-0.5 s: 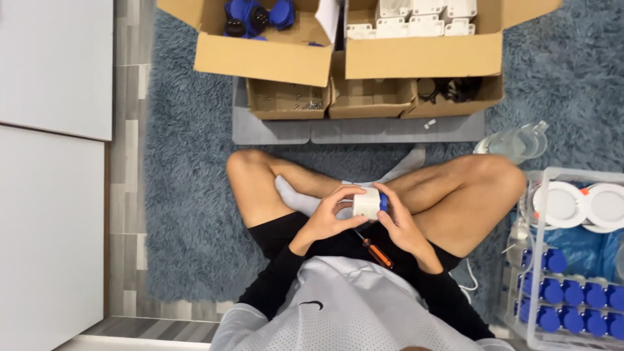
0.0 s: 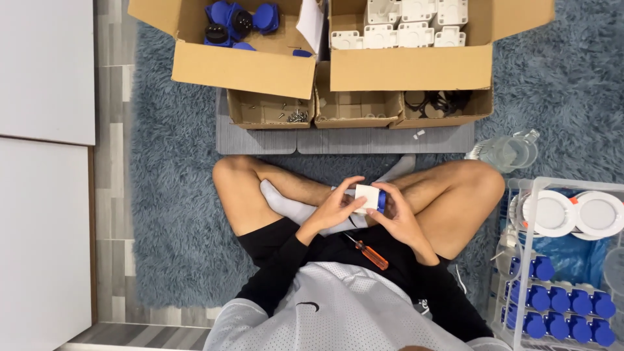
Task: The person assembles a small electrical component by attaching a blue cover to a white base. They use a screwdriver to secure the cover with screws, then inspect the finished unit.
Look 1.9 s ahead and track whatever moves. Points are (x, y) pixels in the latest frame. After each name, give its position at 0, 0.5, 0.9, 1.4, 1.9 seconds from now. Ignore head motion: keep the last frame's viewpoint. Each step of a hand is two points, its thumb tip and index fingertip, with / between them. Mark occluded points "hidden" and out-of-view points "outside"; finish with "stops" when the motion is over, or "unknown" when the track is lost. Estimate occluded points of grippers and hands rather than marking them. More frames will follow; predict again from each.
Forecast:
white socket unit with blue cover: (370, 199) (361, 192) (359, 197) (390, 204) (593, 275)
left hand: (364, 201)/(363, 178) (356, 207)/(356, 181) (354, 199)/(359, 182) (370, 217)/(373, 186) (349, 201)/(352, 185)
right hand: (367, 213)/(373, 184) (360, 196)/(366, 175) (358, 208)/(363, 184) (392, 213)/(402, 190) (577, 264)/(611, 264)

